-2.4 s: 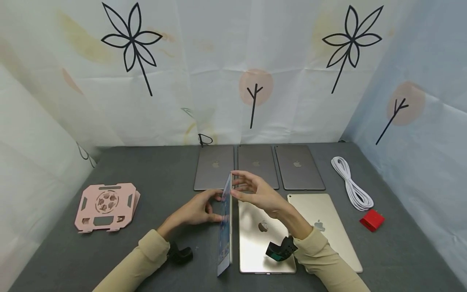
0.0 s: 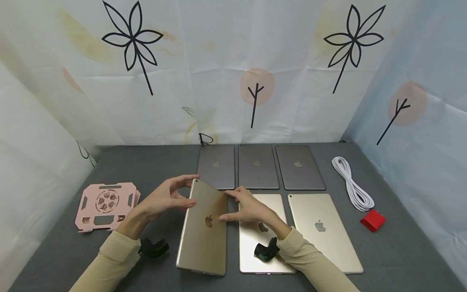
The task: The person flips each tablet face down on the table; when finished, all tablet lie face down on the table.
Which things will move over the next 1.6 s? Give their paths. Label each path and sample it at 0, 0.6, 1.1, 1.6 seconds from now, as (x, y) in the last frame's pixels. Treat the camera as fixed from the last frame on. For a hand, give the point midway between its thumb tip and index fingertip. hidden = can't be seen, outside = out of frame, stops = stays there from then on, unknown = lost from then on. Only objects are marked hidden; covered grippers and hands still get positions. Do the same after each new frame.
left hand: (195, 191) (192, 201) (194, 204) (195, 205)

